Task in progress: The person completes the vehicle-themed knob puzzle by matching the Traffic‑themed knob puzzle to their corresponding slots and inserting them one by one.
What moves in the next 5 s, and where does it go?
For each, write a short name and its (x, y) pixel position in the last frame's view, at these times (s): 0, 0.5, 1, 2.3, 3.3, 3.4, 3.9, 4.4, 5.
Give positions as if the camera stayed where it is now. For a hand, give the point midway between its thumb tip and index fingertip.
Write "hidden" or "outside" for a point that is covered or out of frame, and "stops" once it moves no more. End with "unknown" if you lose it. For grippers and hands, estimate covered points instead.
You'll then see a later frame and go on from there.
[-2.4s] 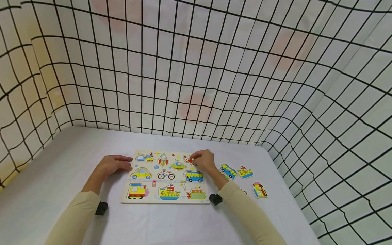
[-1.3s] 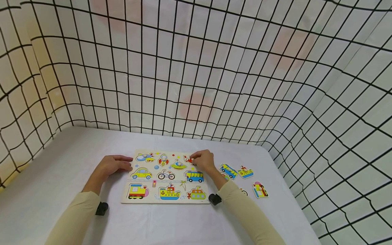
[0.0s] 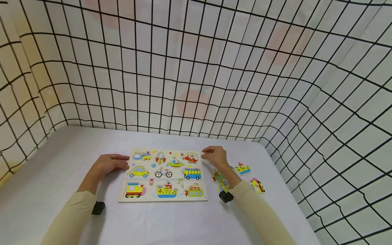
yellow car puzzle piece: (223, 186) (223, 186) (223, 186) (224, 190) (222, 189) (220, 188) (204, 178) (184, 173) (163, 172)
right hand: (205, 153) (216, 155) (222, 166) (225, 188) (223, 186) (222, 185) (207, 174) (187, 170) (166, 169)

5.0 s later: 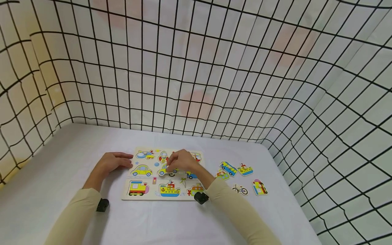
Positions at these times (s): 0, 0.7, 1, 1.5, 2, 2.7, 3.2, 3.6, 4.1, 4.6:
yellow car puzzle piece: (166, 171) (148, 170) (143, 170) stops
right hand: (170, 168) (151, 168) (147, 168) (144, 169) (144, 169) (164, 160) (187, 159) (204, 161) (228, 167) (239, 180)

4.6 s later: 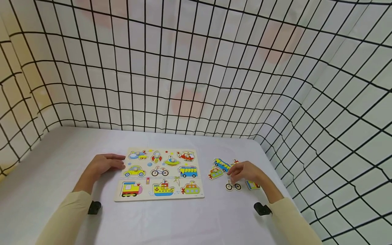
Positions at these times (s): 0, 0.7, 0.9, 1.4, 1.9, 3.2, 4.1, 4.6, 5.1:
bicycle puzzle piece: (233, 185) (233, 185) (233, 185) (231, 184) (218, 175) (171, 169) (160, 172) stops
right hand: (232, 176) (233, 184) (233, 184) (232, 182) (220, 173) (172, 169) (161, 171) (160, 172) (165, 168)

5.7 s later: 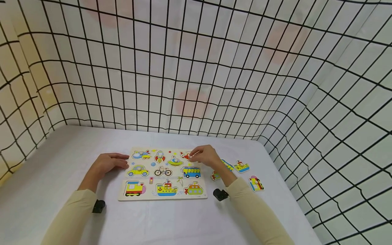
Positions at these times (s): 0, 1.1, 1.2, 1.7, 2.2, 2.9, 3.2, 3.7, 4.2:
blue and yellow bus puzzle piece: (227, 165) (227, 165) (227, 165) (225, 166) (224, 165) (211, 164) (203, 168) (193, 171) (191, 172)
right hand: (193, 157) (230, 160) (230, 161) (228, 164) (227, 163) (214, 163) (205, 167) (194, 170) (193, 171)

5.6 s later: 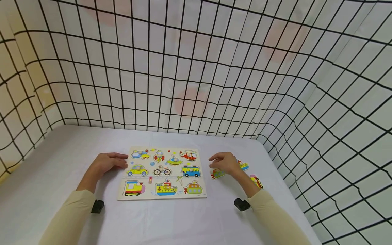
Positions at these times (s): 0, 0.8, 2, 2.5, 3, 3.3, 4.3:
train puzzle piece: (256, 181) (256, 181) (255, 182) (249, 179) (228, 174) (212, 173) (158, 182)
right hand: (212, 162) (245, 166) (256, 181) (249, 177) (230, 171) (214, 170) (162, 179)

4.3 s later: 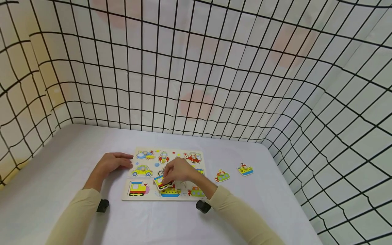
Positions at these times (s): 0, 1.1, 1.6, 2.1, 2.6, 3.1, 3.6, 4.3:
train puzzle piece: (163, 183) (148, 186) (144, 186) (138, 188) stops
right hand: (166, 180) (152, 186) (148, 185) (142, 188) (141, 189) (154, 179) (183, 165) (221, 152)

